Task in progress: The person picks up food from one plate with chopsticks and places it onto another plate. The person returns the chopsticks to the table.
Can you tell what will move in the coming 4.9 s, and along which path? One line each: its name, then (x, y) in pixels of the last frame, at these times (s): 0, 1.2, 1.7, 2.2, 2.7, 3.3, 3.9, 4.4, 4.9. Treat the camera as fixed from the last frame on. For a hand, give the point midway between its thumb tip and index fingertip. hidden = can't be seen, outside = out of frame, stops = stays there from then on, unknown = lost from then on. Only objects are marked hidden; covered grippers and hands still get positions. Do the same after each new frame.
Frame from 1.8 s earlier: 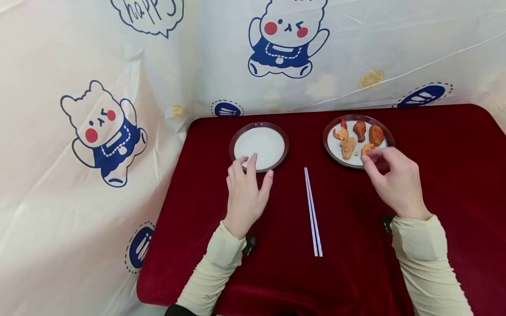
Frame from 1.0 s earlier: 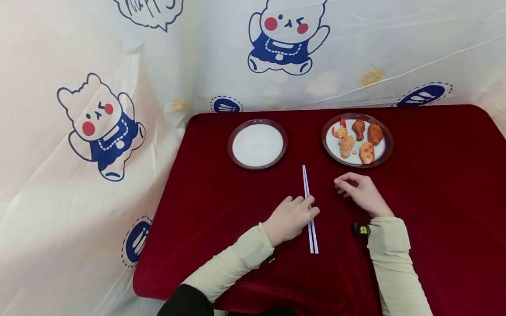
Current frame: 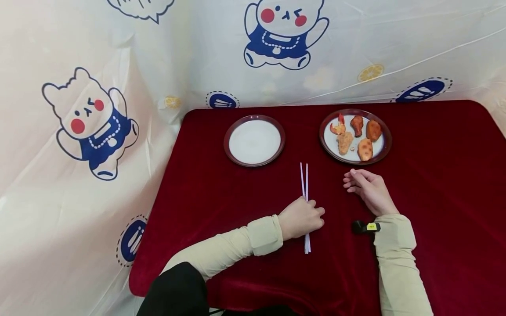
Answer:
pair of lavender chopsticks: (306, 208) (285, 171) (279, 171) (274, 175) (270, 178) (265, 176) (275, 176) (275, 173) (281, 166)
left hand: (307, 223) (282, 173) (275, 170) (274, 182) (274, 186) (273, 179) (282, 179) (274, 172) (278, 166)
right hand: (341, 174) (372, 154) stops

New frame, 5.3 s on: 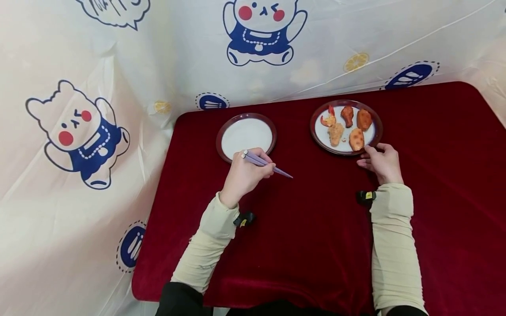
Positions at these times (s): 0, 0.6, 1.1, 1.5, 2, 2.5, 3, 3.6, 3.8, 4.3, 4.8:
pair of lavender chopsticks: (268, 165) (279, 159) (297, 148) (303, 147) (306, 149) (311, 153) (315, 153) (322, 158) (322, 157) (326, 151) (329, 154)
left hand: (266, 166) (279, 159) (296, 147) (303, 143) (304, 144) (312, 149) (316, 152) (325, 157) (326, 157) (327, 147) (331, 150)

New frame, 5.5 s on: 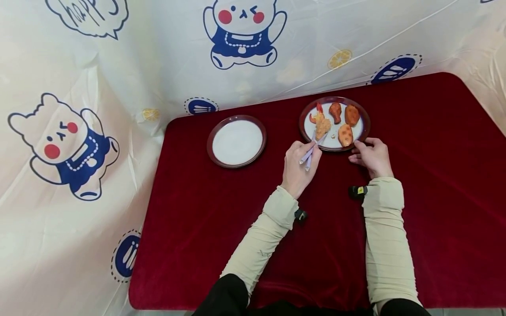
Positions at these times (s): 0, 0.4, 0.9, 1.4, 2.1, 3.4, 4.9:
pair of lavender chopsticks: (312, 149) (310, 147) (300, 147) (298, 149) (298, 150) (294, 151) (231, 160)
golden breaded chicken drumstick: (323, 128) (321, 127) (322, 129) (320, 129) (320, 129) (318, 128) (252, 129)
left hand: (310, 145) (307, 143) (298, 145) (295, 147) (295, 148) (291, 148) (227, 156)

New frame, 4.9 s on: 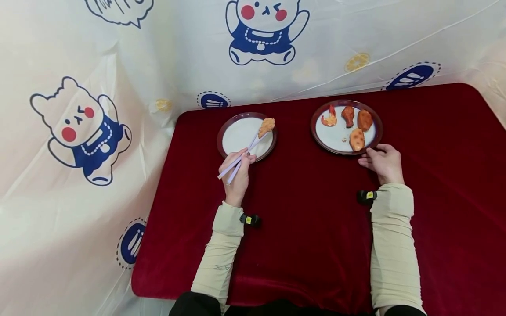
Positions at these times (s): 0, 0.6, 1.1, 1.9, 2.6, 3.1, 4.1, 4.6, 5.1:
pair of lavender chopsticks: (244, 156) (218, 157) (218, 151) (217, 147) (216, 149) (208, 150) (242, 139) (277, 135) (304, 130)
golden breaded chicken drumstick: (266, 126) (238, 131) (236, 129) (234, 124) (238, 126) stops
left hand: (240, 152) (214, 152) (213, 147) (212, 142) (210, 143) (203, 145) (237, 136) (273, 130) (302, 125)

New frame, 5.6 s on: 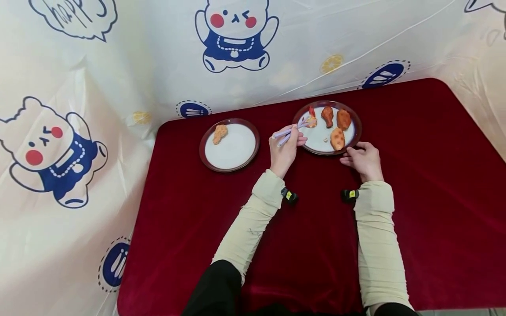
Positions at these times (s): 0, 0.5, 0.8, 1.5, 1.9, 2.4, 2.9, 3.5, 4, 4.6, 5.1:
pair of lavender chopsticks: (292, 132) (297, 131) (300, 130) (301, 129) (306, 130) (304, 129) stops
left hand: (292, 125) (297, 126) (297, 127) (301, 126) (306, 127) (307, 126) (308, 126) (304, 125) stops

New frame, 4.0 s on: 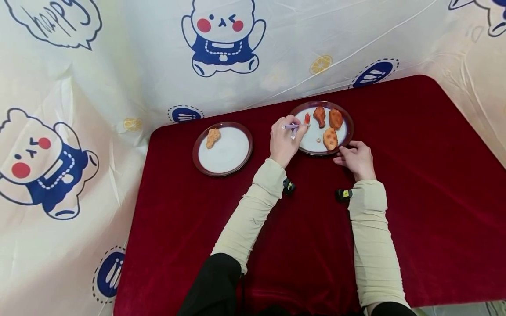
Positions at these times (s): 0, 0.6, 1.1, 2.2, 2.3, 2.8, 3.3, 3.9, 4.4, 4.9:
pair of lavender chopsticks: (295, 127) (294, 128) (292, 130) (291, 134) (291, 134) (289, 140) (288, 145) (288, 147) (276, 149) (249, 157)
red-tailed shrimp: (306, 125) (305, 124) (303, 124) (302, 125) (302, 125) (300, 125) (300, 124) (300, 124) (289, 124) (260, 129)
left hand: (295, 127) (296, 127) (295, 126) (292, 129) (292, 130) (290, 135) (288, 139) (287, 142) (275, 144) (248, 152)

